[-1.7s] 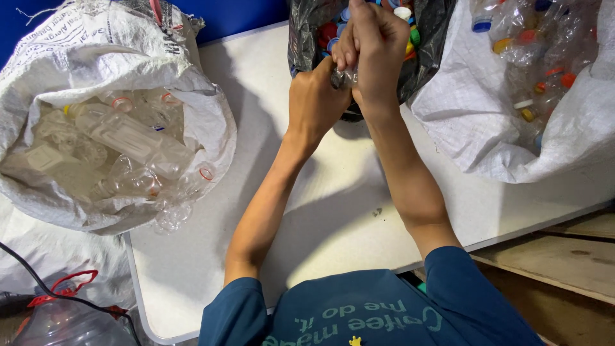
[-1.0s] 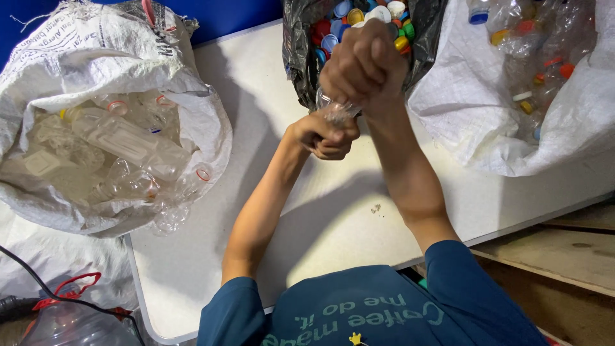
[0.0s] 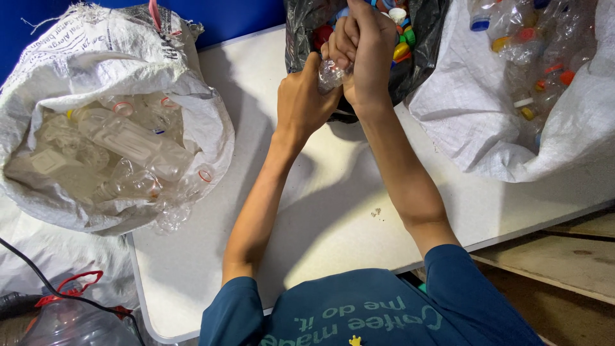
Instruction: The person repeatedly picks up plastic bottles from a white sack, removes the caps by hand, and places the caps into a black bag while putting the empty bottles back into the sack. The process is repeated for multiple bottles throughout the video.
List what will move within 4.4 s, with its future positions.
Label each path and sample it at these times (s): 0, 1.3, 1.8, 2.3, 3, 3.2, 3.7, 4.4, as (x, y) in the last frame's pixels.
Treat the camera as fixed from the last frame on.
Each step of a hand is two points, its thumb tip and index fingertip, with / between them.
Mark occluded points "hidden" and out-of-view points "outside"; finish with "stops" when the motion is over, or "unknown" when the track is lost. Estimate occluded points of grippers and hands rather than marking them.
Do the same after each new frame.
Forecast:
small clear plastic bottle: (332, 73) (303, 57) (291, 71) (283, 76) (271, 84) (245, 105) (150, 163) (152, 155)
red bottle cap: hidden (316, 44) (302, 55) (301, 71) (299, 63) (278, 87) (185, 145) (215, 151)
left hand: (339, 81)/(320, 66) (315, 55)/(307, 58) (274, 46)/(292, 83) (269, 48)/(276, 85) (284, 104)/(269, 57) (258, 123)/(241, 81) (175, 173)/(150, 138) (161, 158)/(136, 134)
right hand: outside/(363, 46) (320, 32)/(325, 36) (306, 58)/(299, 50) (292, 82)/(294, 66) (294, 73)/(289, 44) (273, 100)/(267, 76) (183, 157)/(168, 141) (214, 161)/(203, 144)

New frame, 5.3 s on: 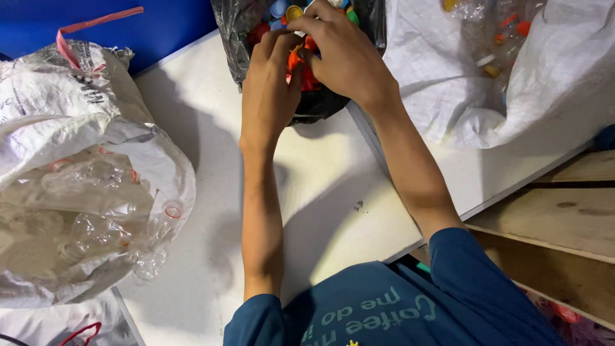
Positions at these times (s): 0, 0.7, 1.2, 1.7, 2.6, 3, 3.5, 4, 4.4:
small clear plastic bottle: hidden hidden hidden hidden (272, 78) (295, 83) (286, 81) (293, 77) (294, 82)
left hand: (299, 65)/(296, 36) (265, 65)/(254, 35) (419, 105)/(431, 74) (408, 100)/(412, 66) (291, 74)/(279, 56) (311, 80)/(292, 56) (308, 72)/(282, 55) (292, 56)/(290, 67) (291, 59)/(286, 45)

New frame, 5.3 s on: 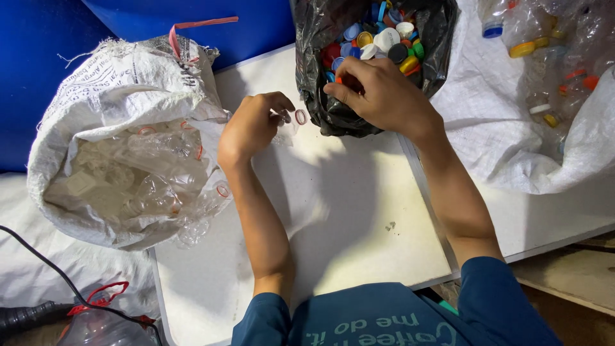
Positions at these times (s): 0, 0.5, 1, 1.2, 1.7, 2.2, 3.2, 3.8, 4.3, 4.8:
small clear plastic bottle: (284, 127) (296, 146) (313, 153) (313, 153) (313, 153) (313, 153) (318, 167) (322, 132) (340, 126) (349, 119)
orange-red bottle cap: (340, 81) (330, 97) (347, 83) (385, 58) (391, 51) (384, 52) (384, 52) (384, 52) (384, 52) hidden
left hand: (281, 121)/(295, 109) (293, 133)/(302, 129) (327, 97)/(327, 73) (355, 86)/(357, 56) (366, 96)/(371, 70) (311, 134)/(316, 122) (314, 164)/(315, 148) (323, 119)/(323, 112) (328, 97)/(349, 116) (353, 133)/(368, 111)
right hand: (328, 85)/(343, 78) (322, 111)/(329, 90) (352, 93)/(341, 74) (381, 72)/(377, 50) (396, 58)/(388, 38) (331, 109)/(321, 96) (330, 109)/(319, 91) (323, 142)/(319, 117) (331, 109)/(356, 107) (358, 73)/(364, 94)

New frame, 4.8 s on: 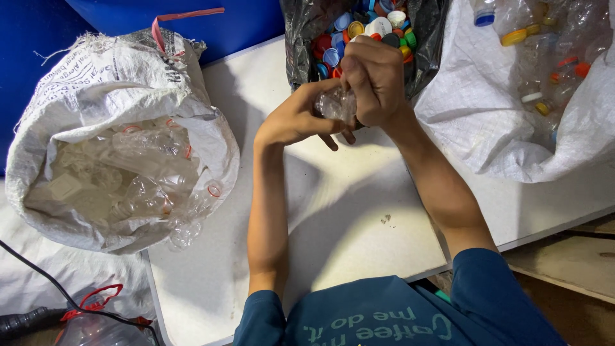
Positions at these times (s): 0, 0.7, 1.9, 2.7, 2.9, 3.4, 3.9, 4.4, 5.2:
small clear plastic bottle: (336, 106) (339, 95) (362, 84) (375, 52) (383, 83) (375, 80) (355, 79) (369, 108) (345, 81)
left hand: (343, 124)/(358, 100) (359, 118)/(348, 94) (359, 106)/(352, 90) (355, 64)/(356, 46) (361, 79)/(381, 98) (348, 70)/(366, 95) (378, 83)/(349, 69) (353, 73)/(388, 117) (364, 93)/(349, 74)
right hand: (345, 61)/(353, 83) (351, 48)/(361, 65) (402, 11)/(411, 35) (423, 2)/(420, 9) (421, 43)/(406, 48) (401, 27)/(402, 57) (394, 4)/(393, 42) (407, 43)/(414, 70) (375, 17)/(382, 53)

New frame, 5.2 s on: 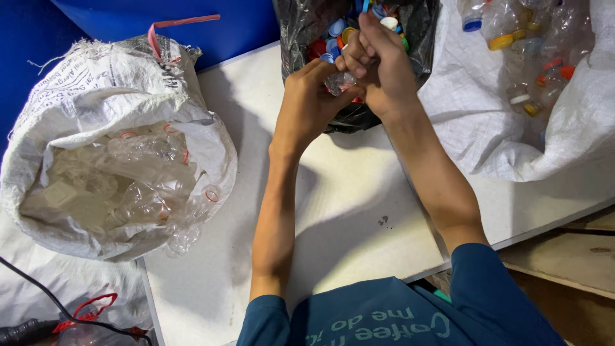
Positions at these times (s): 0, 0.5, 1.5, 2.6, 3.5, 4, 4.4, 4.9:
small clear plastic bottle: (344, 79) (344, 69) (403, 119) (400, 68) (139, 158) hidden hidden hidden
left hand: (360, 93)/(346, 74) (352, 77)/(336, 50) (377, 104)/(407, 100) (365, 107)/(355, 79) (136, 170)/(107, 151) (116, 152)/(75, 144) (173, 167)/(133, 146) (426, 158)/(432, 139)
right hand: (370, 18)/(377, 53) (379, 12)/(374, 49) (456, 83)/(444, 91) (390, 23)/(417, 28) (183, 180)/(156, 171) (141, 156)/(110, 140) (228, 175)/(199, 161) (537, 38)/(535, 38)

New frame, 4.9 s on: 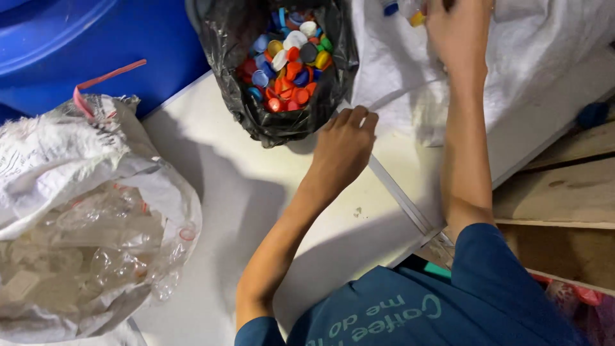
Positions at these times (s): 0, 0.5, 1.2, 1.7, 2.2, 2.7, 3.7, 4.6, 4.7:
clear bottle with yellow cap: hidden hidden (421, 2) (392, 62) (353, 80) (264, 98) (241, 160) (213, 174) (216, 173)
left hand: (372, 139)/(372, 120) (401, 124)/(405, 91) (396, 85)/(393, 41) (400, 92)/(381, 55) (371, 100)/(349, 72) (281, 96)/(248, 70) (261, 143)/(253, 96) (221, 134)/(231, 115) (225, 142)/(232, 113)
right hand: (434, 2)/(433, 3) (413, 33)/outside (415, 15)/outside (435, 20)/(429, 1) (356, 46)/(362, 43) (252, 56)/(264, 56) (225, 113)/(236, 102) (230, 128)/(204, 127) (233, 138)/(209, 133)

